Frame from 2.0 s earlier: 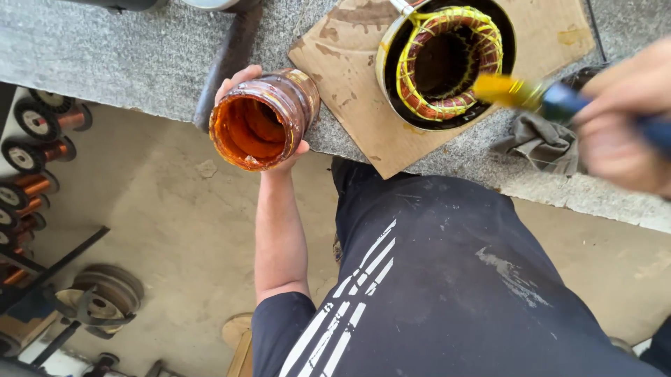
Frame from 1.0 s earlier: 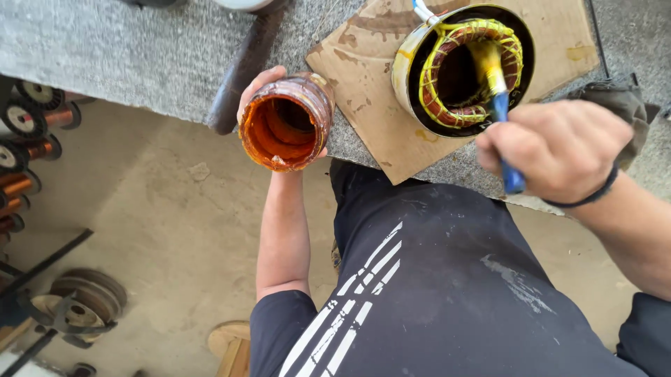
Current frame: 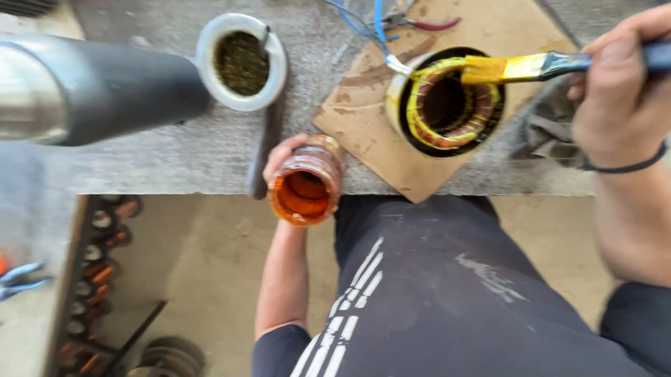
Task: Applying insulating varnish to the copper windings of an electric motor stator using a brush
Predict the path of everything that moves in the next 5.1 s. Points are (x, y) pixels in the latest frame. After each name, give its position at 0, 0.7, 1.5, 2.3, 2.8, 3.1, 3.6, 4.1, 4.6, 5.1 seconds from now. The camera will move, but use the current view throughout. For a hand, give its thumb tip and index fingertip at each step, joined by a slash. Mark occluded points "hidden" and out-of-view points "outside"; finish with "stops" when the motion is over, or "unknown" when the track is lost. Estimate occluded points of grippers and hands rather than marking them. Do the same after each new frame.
glass jar of amber varnish: (308, 178) (308, 175) (383, 188) (384, 159) (336, 143) (325, 145) (320, 155) (305, 163) (299, 167) (298, 168)
blue-handled paintbrush: (566, 64) (481, 114) (449, 206) (510, 159) (571, 61) (590, 56) (586, 57) (629, 91) (541, 150) (530, 150)
left hand: (326, 191)/(291, 153) (331, 183)/(297, 149) (388, 199)/(388, 185) (388, 166)/(392, 140) (348, 149)/(306, 125) (347, 154)/(286, 127) (308, 140)/(279, 134) (330, 165)/(287, 136) (340, 184)/(270, 147) (339, 185)/(268, 147)
right hand: (621, 37)/(600, 54) (499, 125)/(496, 134) (461, 230)/(477, 204) (540, 167)/(596, 150) (666, 62)/outside outside (625, 48)/outside outside (555, 153)/(567, 160) (525, 174)/(537, 153)

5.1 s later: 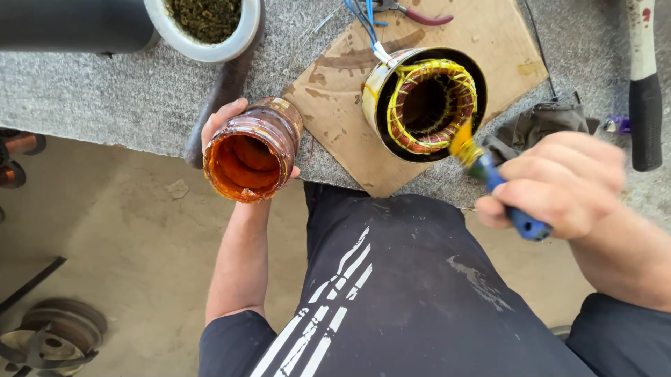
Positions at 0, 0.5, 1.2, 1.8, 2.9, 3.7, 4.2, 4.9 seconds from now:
glass jar of amber varnish: (253, 149) (255, 148) (258, 149) (256, 151) (257, 154) (256, 152) (256, 154) (309, 163)
blue-handled paintbrush: (495, 181) (490, 148) (482, 194) (426, 167) (440, 154) (453, 144) (451, 148) (460, 149)
left hand: (296, 175)/(220, 118) (301, 177)/(226, 120) (293, 173)/(212, 120) (292, 176)/(217, 120) (292, 183)/(228, 122) (294, 179)/(219, 120) (295, 181)/(224, 118) (309, 164)/(281, 136)
right hand: (487, 204)/(499, 184) (471, 164)/(497, 154) (496, 245)/(497, 215) (432, 189)/(438, 178) (422, 165)/(444, 154) (439, 186)/(466, 174) (445, 192)/(467, 175) (440, 183)/(469, 169)

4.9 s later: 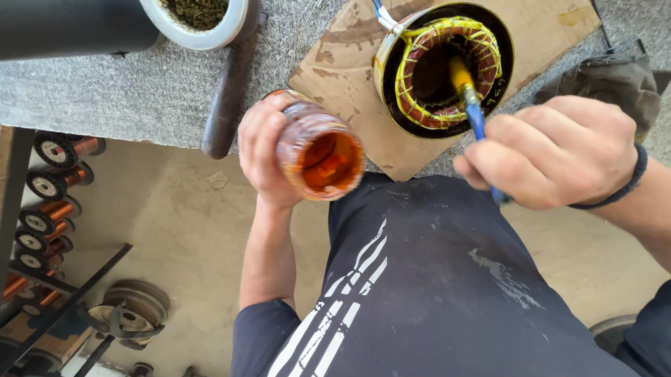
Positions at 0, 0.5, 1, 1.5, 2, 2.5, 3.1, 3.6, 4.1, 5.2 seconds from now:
glass jar of amber varnish: (312, 147) (341, 152) (355, 145) (367, 143) (351, 123) (314, 114) (311, 116) (303, 117) (296, 120) (298, 128)
blue-handled paintbrush: (476, 120) (538, 162) (435, 175) (437, 172) (522, 153) (504, 96) (498, 98) (484, 111) (469, 102) (446, 94)
left hand: (314, 148)/(280, 120) (340, 160)/(340, 129) (360, 152)/(369, 137) (369, 150)/(370, 130) (360, 131)/(333, 94) (344, 127)/(268, 85) (332, 124)/(261, 88) (326, 129)/(256, 87) (327, 140)/(254, 90) (298, 115)/(248, 98)
right hand: (454, 161)/(488, 143) (628, 184)/(596, 158) (449, 204)/(473, 183) (453, 214)/(458, 181) (564, 190)/(624, 181) (552, 107)/(577, 108) (554, 75)/(555, 77) (531, 97)/(528, 123) (457, 167)/(485, 156) (453, 132)/(476, 146)

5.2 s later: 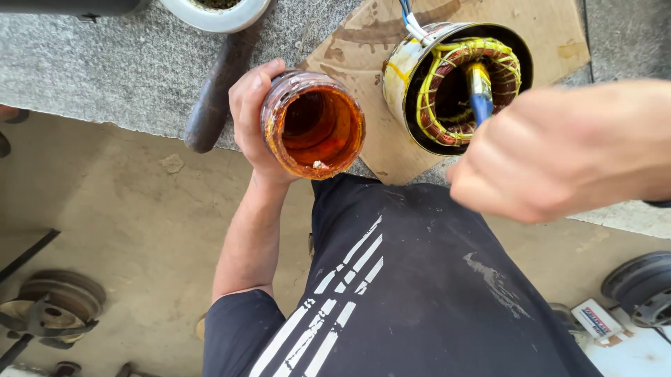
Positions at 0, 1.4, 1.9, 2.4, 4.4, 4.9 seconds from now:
glass jar of amber varnish: (311, 124) (305, 118) (304, 122) (369, 154) (296, 132) (258, 127)
blue-handled paintbrush: (482, 105) (523, 149) (499, 102) (537, 204) hidden (567, 106)
left hand: (309, 109)/(260, 84) (287, 96)/(257, 79) (268, 105)/(258, 85) (372, 174)/(371, 134) (277, 112)/(247, 98) (304, 159)/(230, 83)
right hand: (485, 146)/(508, 163) (529, 168)/(543, 165) (508, 92)/(549, 140) (593, 254)/(598, 219) unknown

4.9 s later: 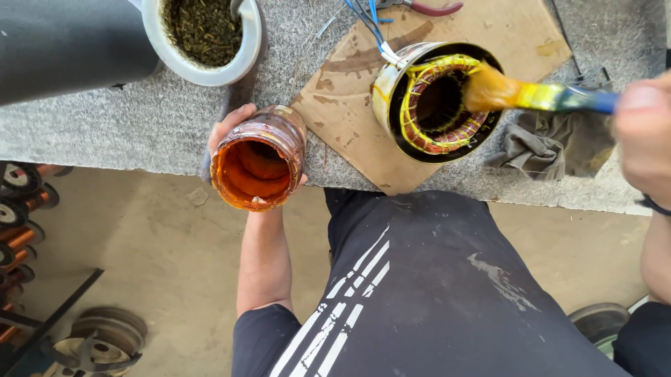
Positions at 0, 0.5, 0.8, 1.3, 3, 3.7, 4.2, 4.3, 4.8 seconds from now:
glass jar of amber varnish: (260, 157) (271, 151) (274, 145) (268, 147) (270, 151) (272, 150) (269, 149) stops
blue-handled paintbrush: (571, 99) (523, 162) (522, 185) (572, 151) (478, 86) (474, 183) (494, 112) (486, 142) (473, 107)
left hand: (304, 181)/(232, 123) (313, 169)/(231, 121) (317, 165)/(235, 116) (314, 169)/(225, 117) stops
right hand: (625, 114)/(608, 122) (569, 220)/(569, 221) (549, 211)/(590, 224) (607, 182)/(605, 196) (483, 90)/(504, 123) (489, 200)/(527, 208) (496, 151)/(521, 170) (486, 162)/(509, 187) (493, 94)/(530, 91)

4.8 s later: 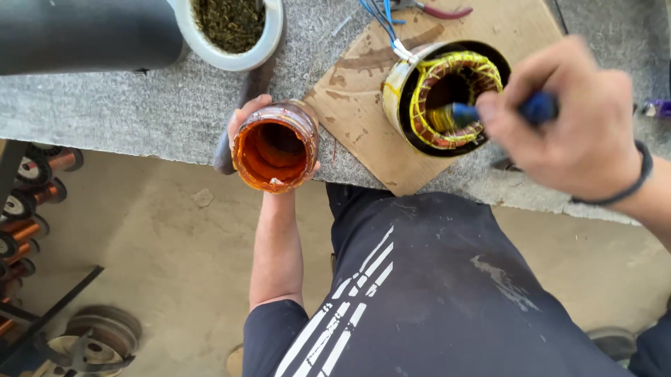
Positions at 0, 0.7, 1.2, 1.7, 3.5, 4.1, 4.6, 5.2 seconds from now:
glass jar of amber varnish: (275, 146) (350, 146) (354, 191) (349, 178) (315, 145) (311, 146) (317, 135) (312, 140)
blue-handled paintbrush: (474, 113) (509, 168) (398, 219) (487, 177) hidden (588, 69) (515, 156) (499, 180)
left hand: (317, 169)/(242, 115) (360, 157)/(328, 114) (373, 203)/(348, 179) (359, 186)/(332, 149) (340, 168)/(279, 114) (342, 163)/(276, 116) (347, 161)/(281, 106) (344, 164)/(277, 110)
right hand: (492, 101)/(528, 101) (581, 208)/(605, 185) (400, 229)/(401, 207) (580, 205)/(590, 174) unknown

